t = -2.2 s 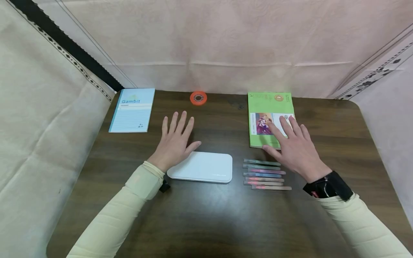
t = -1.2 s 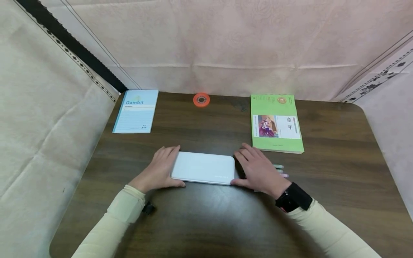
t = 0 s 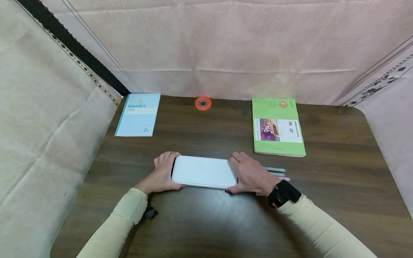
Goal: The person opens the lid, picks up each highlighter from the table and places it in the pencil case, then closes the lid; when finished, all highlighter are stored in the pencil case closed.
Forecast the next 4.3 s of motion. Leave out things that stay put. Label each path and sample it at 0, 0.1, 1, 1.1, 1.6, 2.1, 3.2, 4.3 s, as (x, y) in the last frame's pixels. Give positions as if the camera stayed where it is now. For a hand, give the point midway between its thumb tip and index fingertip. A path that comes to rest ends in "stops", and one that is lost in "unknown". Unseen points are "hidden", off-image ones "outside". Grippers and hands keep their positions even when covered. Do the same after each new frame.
white plastic pencil case: (204, 172) (204, 172) (205, 172) (205, 171) (207, 165) stops
gray-green highlighter: (274, 169) (274, 169) (274, 169) (274, 169) (274, 169) (274, 169) (266, 167) (242, 159)
right hand: (225, 176) (225, 176) (230, 164) (231, 159) (237, 140) (238, 138) (282, 170) (254, 163)

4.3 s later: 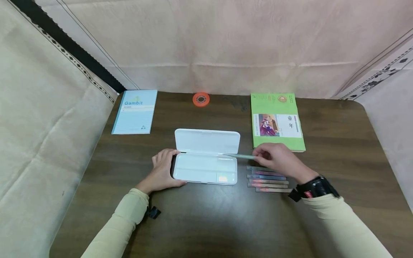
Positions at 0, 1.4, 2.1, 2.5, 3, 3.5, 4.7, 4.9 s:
gray-green highlighter: (241, 156) (215, 158) stops
green highlighter: (262, 168) (262, 168) (262, 168) (265, 170) (264, 170) (265, 163) (216, 161) (215, 161)
right hand: (253, 159) (235, 157) (280, 163) (281, 171) (280, 171) (281, 166) (228, 162) (227, 161)

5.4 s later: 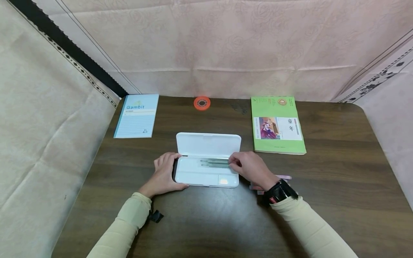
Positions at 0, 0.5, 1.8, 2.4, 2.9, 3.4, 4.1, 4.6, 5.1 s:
pink-purple highlighter: (284, 177) (284, 177) (284, 177) (272, 176) (272, 175) (260, 166) (226, 166) (220, 169) (219, 170)
right hand: (228, 164) (229, 164) (285, 171) (288, 177) (287, 176) (275, 168) (239, 166) (232, 169) (231, 170)

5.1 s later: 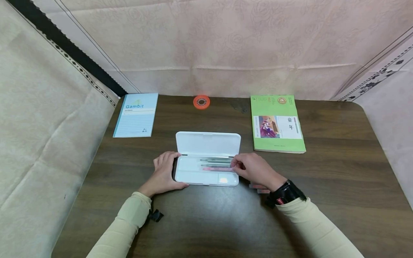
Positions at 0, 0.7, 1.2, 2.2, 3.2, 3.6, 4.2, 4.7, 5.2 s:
blue highlighter: (266, 179) (266, 179) (266, 179) (266, 177) (250, 165) (227, 163) (215, 160) stops
right hand: (231, 169) (235, 166) (268, 166) (282, 177) (264, 166) (241, 163) (228, 160) (231, 159) (256, 162)

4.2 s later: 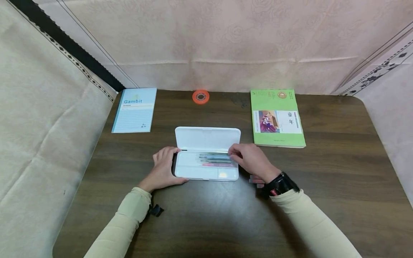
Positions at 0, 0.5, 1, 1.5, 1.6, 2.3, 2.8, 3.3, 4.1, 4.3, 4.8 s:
beige and pink highlighter: (256, 177) (256, 177) (256, 177) (256, 177) (268, 177) (266, 175) (258, 165) (228, 160) (215, 162) stops
right hand: (228, 156) (231, 155) (256, 158) (284, 175) (286, 177) (284, 176) (275, 168) (244, 160) (230, 161) (233, 160) (263, 164)

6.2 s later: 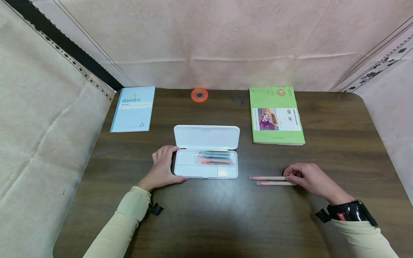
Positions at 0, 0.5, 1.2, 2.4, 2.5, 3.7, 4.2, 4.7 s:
beige and coral highlighter: (268, 178) (256, 166) (212, 164) (197, 173) stops
right hand: (284, 177) (271, 168) (224, 165) (212, 162) (218, 161) (297, 182) (294, 186) (291, 182)

